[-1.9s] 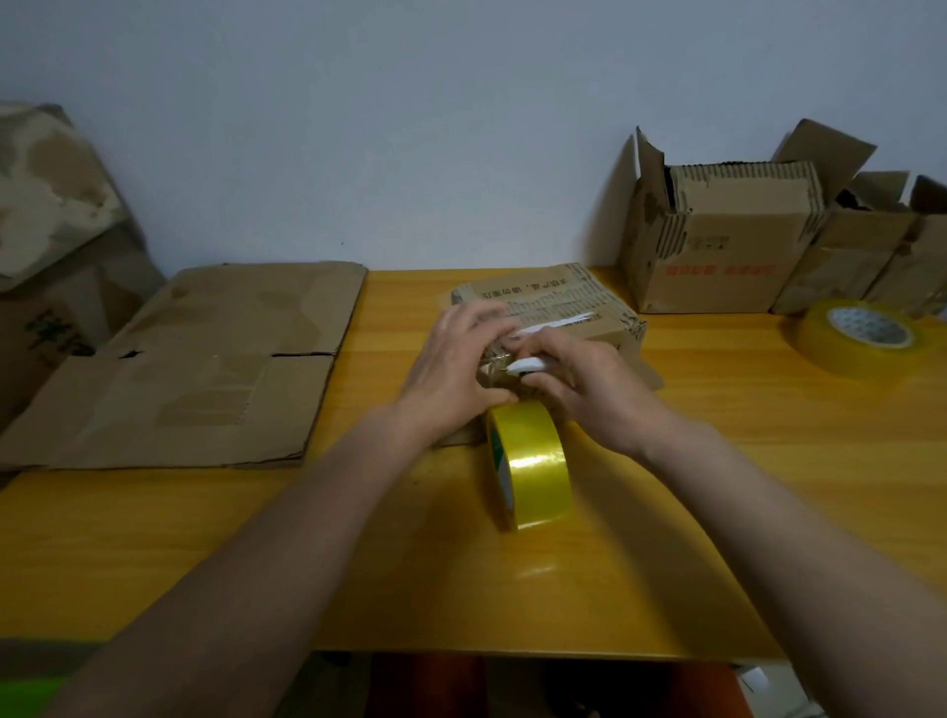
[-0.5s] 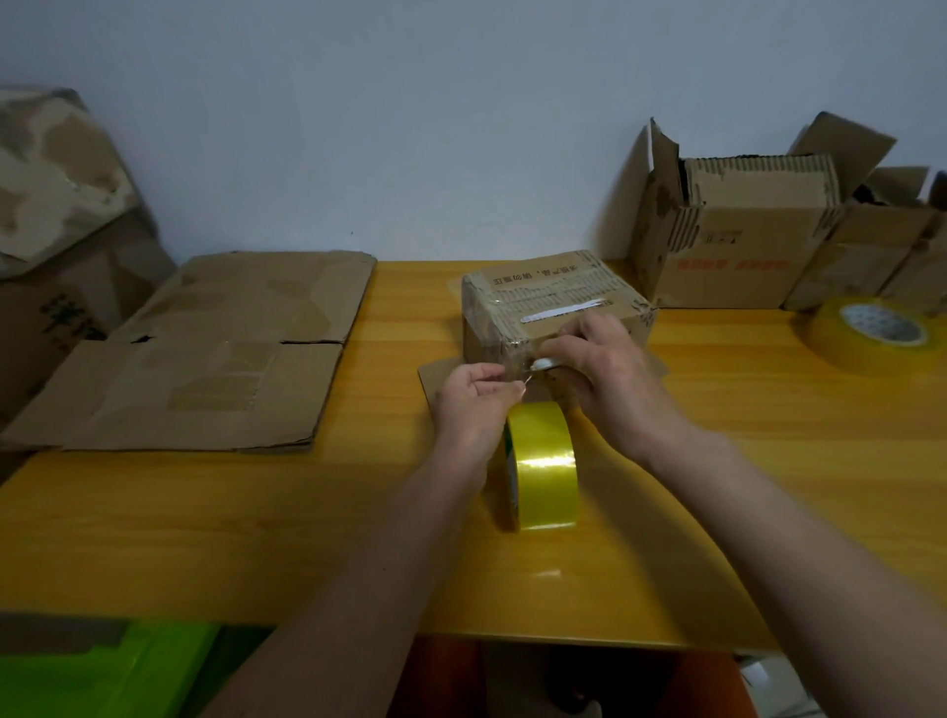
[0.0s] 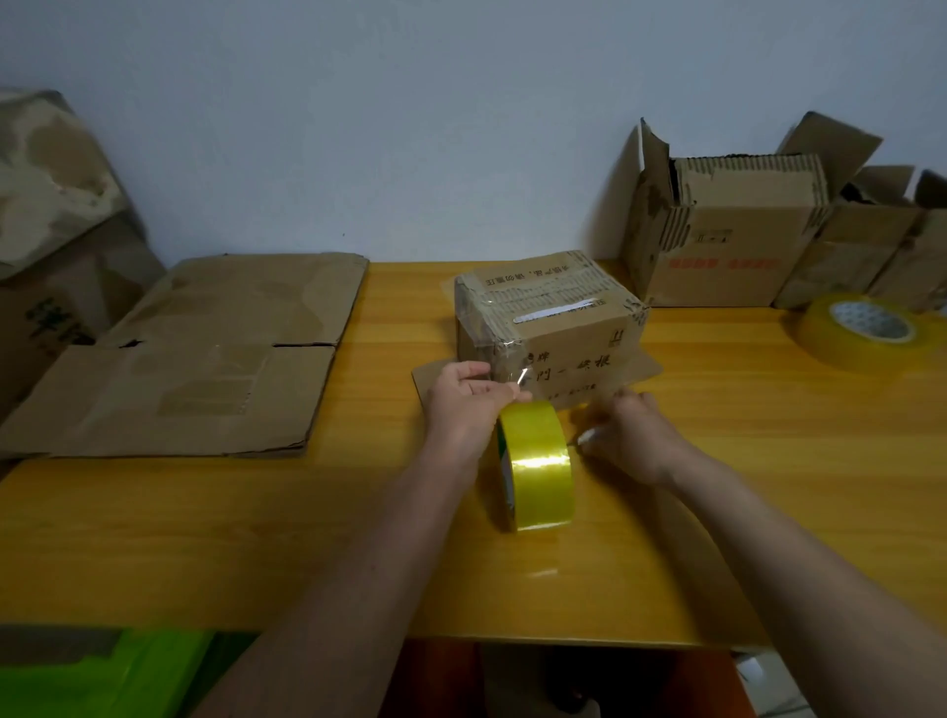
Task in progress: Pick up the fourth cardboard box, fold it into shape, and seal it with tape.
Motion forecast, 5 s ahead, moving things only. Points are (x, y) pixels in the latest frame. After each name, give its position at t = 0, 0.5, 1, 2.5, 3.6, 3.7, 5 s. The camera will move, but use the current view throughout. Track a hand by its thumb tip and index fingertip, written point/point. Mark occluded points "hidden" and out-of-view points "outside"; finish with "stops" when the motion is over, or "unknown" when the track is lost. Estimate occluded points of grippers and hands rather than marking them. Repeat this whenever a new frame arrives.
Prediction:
small printed cardboard box: (545, 329) (537, 323) (538, 326) (538, 326) (495, 378) stops
yellow tape roll with green core: (534, 465) (524, 473) (528, 489) (711, 488) (687, 485) stops
small white box cutter: (589, 437) (608, 423) stops
left hand: (521, 391)/(494, 367) (518, 394)/(490, 370) (509, 408)/(472, 386) (579, 311)/(568, 328) (451, 369)/(471, 340) (450, 365)/(470, 336) (491, 480)/(464, 355)
right hand: (585, 437)/(581, 418) (506, 340)/(482, 320) (521, 383)/(523, 392) (686, 507)/(703, 489) (537, 261)/(501, 298) (560, 277)/(513, 303) (457, 390)/(469, 322)

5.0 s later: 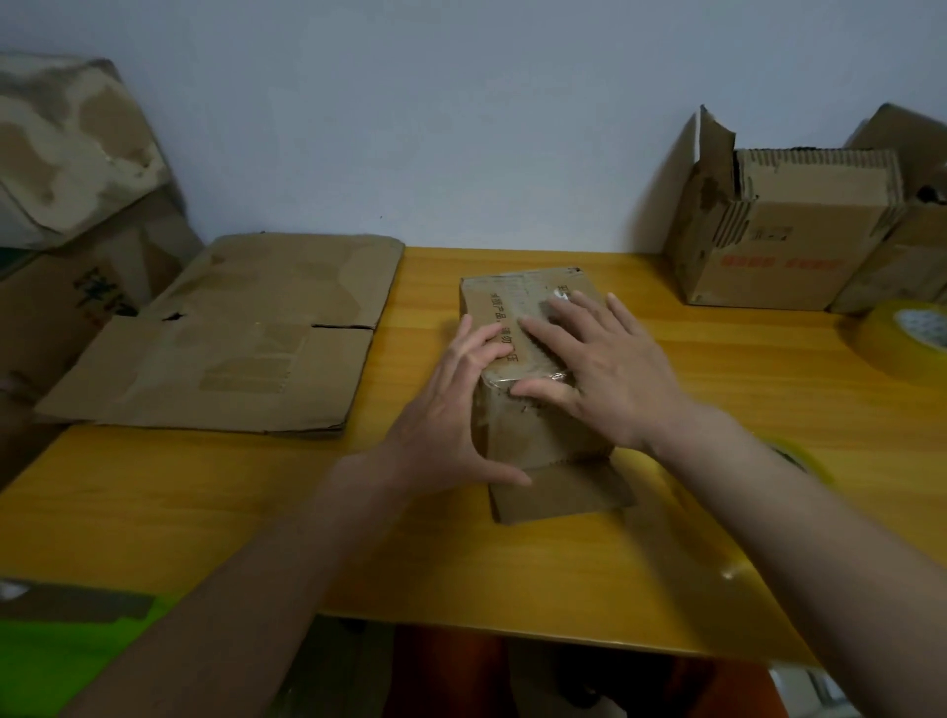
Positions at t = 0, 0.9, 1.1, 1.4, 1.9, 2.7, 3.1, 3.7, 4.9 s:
small printed cardboard box: (540, 370) (526, 370) (524, 371) (527, 369) (532, 367) (540, 359) (522, 350) (570, 342) (562, 357)
yellow tape roll with green core: (752, 503) (752, 503) (752, 503) (752, 503) (752, 503) (752, 503) (752, 503) (752, 503) (767, 482)
small white box cutter: (657, 423) (657, 423) (657, 423) (657, 423) (657, 423) (657, 423) (678, 380) (710, 317) (750, 381)
left hand: (541, 475)/(516, 345) (468, 380)/(502, 340) (457, 377)/(498, 343) (458, 377)/(497, 342) (437, 376)/(488, 343) (504, 317)/(515, 322) (473, 334)/(433, 282) (526, 344)/(561, 324) (650, 475)/(663, 429)
right hand: (514, 381)/(521, 311) (487, 406)/(501, 324) (479, 397)/(493, 320) (481, 415)/(490, 315) (458, 371)/(508, 294) (553, 343)/(567, 312) (598, 352)/(612, 296) (692, 314)/(702, 309) (693, 500)/(732, 470)

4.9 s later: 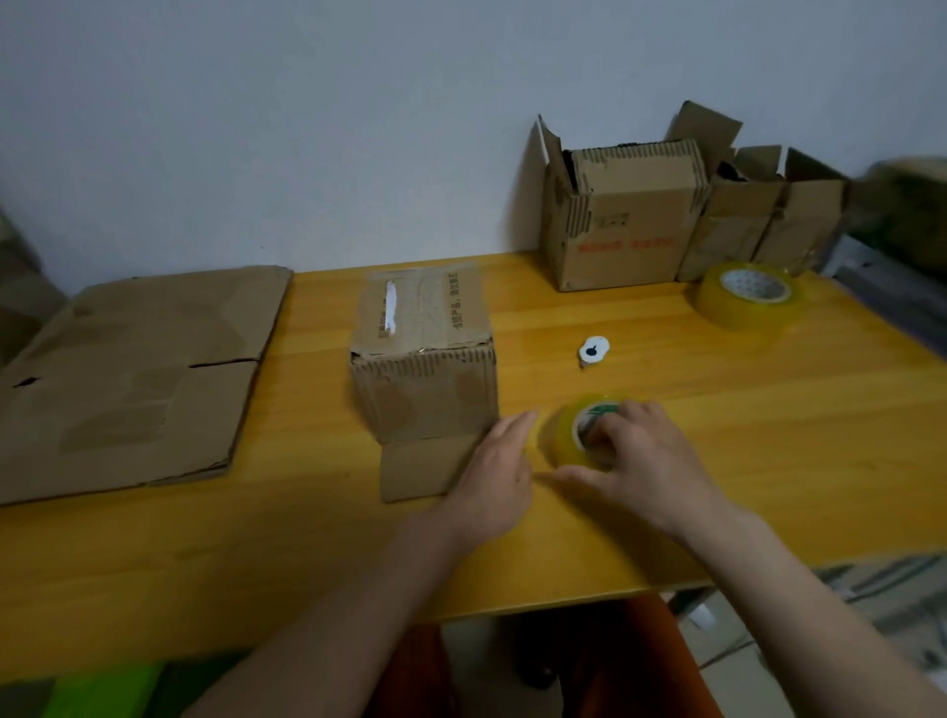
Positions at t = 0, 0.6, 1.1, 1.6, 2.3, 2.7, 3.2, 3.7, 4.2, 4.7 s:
small printed cardboard box: (426, 358) (426, 358) (426, 358) (426, 358) (426, 358) (426, 358) (426, 358) (426, 358) (410, 352) (463, 332)
yellow tape roll with green core: (598, 437) (614, 449) (613, 443) (571, 427) (578, 374) (574, 353) (564, 320) (550, 353) (519, 374) (468, 417)
left hand: (524, 451)/(533, 407) (516, 452)/(551, 444) (553, 438)/(556, 444) (476, 400)/(484, 408) (395, 390)/(398, 396) (325, 378)/(332, 386) (321, 327)/(324, 341) (353, 364)/(361, 393) (332, 325)/(311, 294) (448, 327)/(424, 331)
right hand: (554, 466)/(589, 433) (583, 502)/(576, 440) (587, 495)/(586, 442) (570, 457)/(602, 369) (593, 382)/(604, 338) (602, 371)/(609, 316) (604, 316)/(602, 276) (590, 349)/(585, 316) (537, 375)/(546, 345) (471, 410)/(456, 386)

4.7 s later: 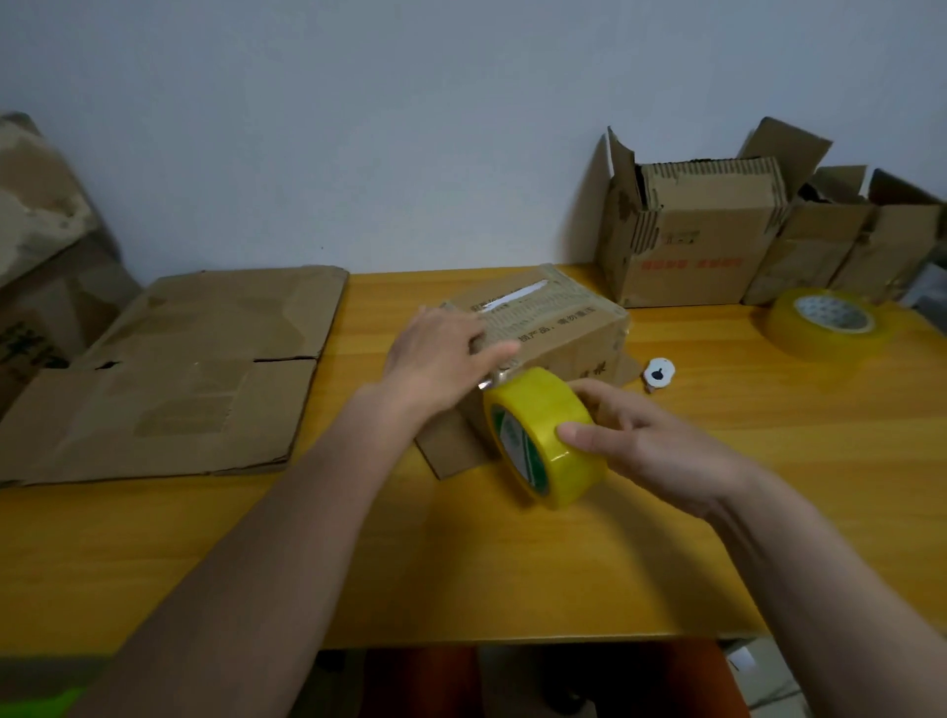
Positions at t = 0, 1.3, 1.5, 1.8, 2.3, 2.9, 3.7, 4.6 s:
small printed cardboard box: (530, 346) (545, 359) (558, 342) stops
yellow tape roll with green core: (543, 437) (501, 425) (505, 423) (505, 422) (500, 469) stops
small white box cutter: (658, 373) (540, 280) (512, 311) (500, 319) (497, 319) (531, 373) (574, 459) (576, 454)
left hand: (517, 340)/(489, 342) (527, 359)/(486, 264) (497, 344)/(437, 329) (520, 405)/(477, 369) (512, 425)/(490, 411) (473, 373)/(480, 375) (493, 387)/(481, 376) (500, 388)/(488, 377)
right hand: (549, 430)/(528, 403) (560, 266)/(544, 304) (530, 298)/(533, 330) (520, 305)/(524, 336) (515, 301)/(522, 334) (531, 372)/(534, 361) (583, 447)/(592, 443) (487, 351)/(471, 320)

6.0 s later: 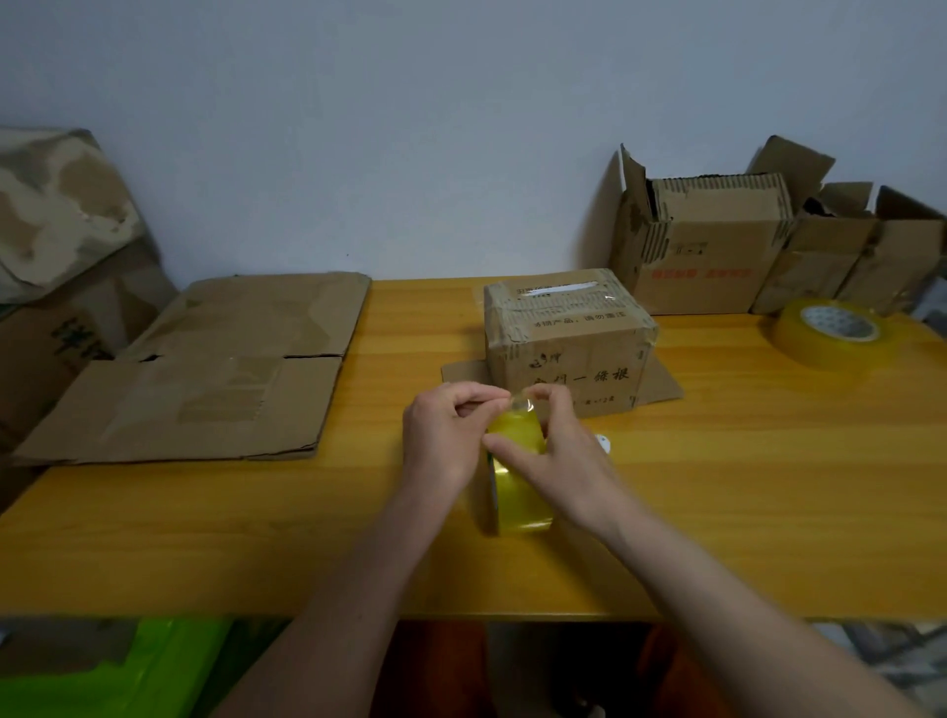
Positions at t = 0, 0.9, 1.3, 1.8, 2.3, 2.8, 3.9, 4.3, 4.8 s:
small printed cardboard box: (568, 342) (561, 346) (503, 363) (486, 369) (481, 367) (476, 369) (477, 368) (473, 367) (472, 354)
yellow tape roll with green core: (519, 469) (668, 474) stops
left hand: (503, 401)/(507, 395) (539, 294)/(521, 306) (477, 307)/(460, 338) (461, 374)/(454, 362) (450, 423)/(451, 358) (402, 401)/(445, 362) (450, 419)/(445, 359) (457, 366)/(437, 366) (447, 357)/(438, 337)
right hand: (483, 437)/(518, 390) (595, 374)/(626, 321) (564, 305)/(554, 302) (496, 381)/(489, 341) (452, 385)/(470, 320) (453, 402)/(466, 328) (425, 393)/(463, 330) (498, 329)/(497, 315) (521, 324)/(515, 322)

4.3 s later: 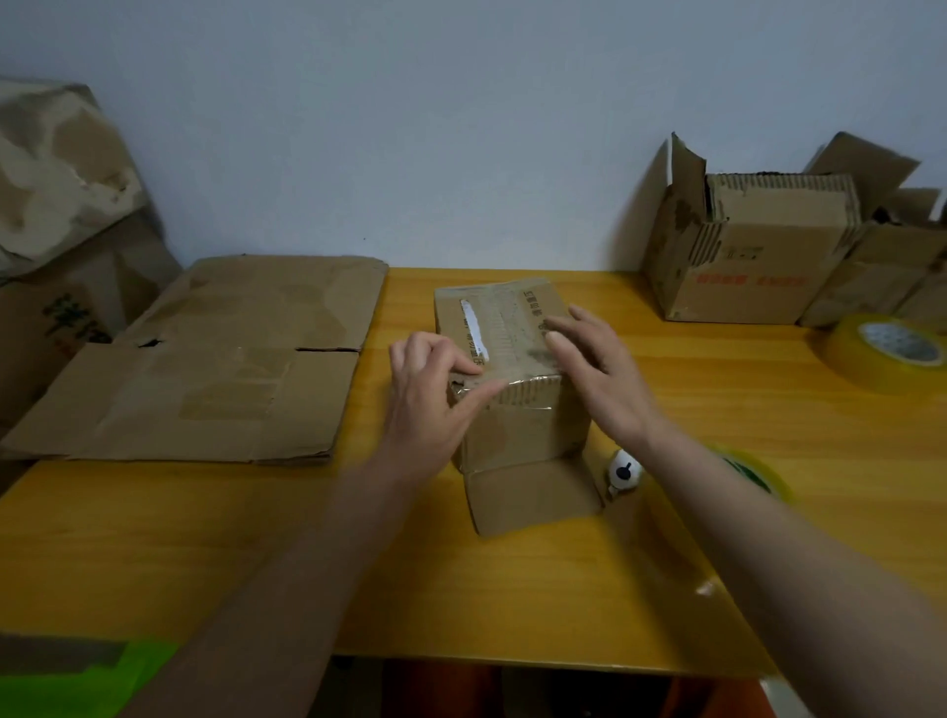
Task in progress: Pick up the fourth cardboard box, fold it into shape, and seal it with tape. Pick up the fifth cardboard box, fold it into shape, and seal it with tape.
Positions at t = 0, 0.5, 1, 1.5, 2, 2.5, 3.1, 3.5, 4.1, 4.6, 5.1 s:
small printed cardboard box: (512, 378) (512, 359) (514, 363) (506, 359) (464, 360) (491, 359) (461, 373) (500, 376) (576, 304) (597, 254) (595, 256)
left hand: (499, 378)/(472, 374) (486, 366)/(473, 341) (481, 331)/(475, 351) (495, 350)/(474, 340) (447, 364)/(411, 317) (403, 311)/(338, 256) (389, 360)/(312, 322) (419, 389)/(386, 347) (537, 335)/(493, 266) (556, 281)/(528, 226) (462, 359)/(435, 307)
right hand: (545, 338)/(541, 319) (570, 333)/(558, 328) (515, 349)/(543, 326) (605, 321)/(566, 330) (538, 422)/(545, 433) (564, 310)/(544, 307) (528, 363)/(526, 323) (579, 382)/(635, 341) (633, 318)/(650, 267) (659, 277)/(662, 215) (604, 330)/(586, 310)

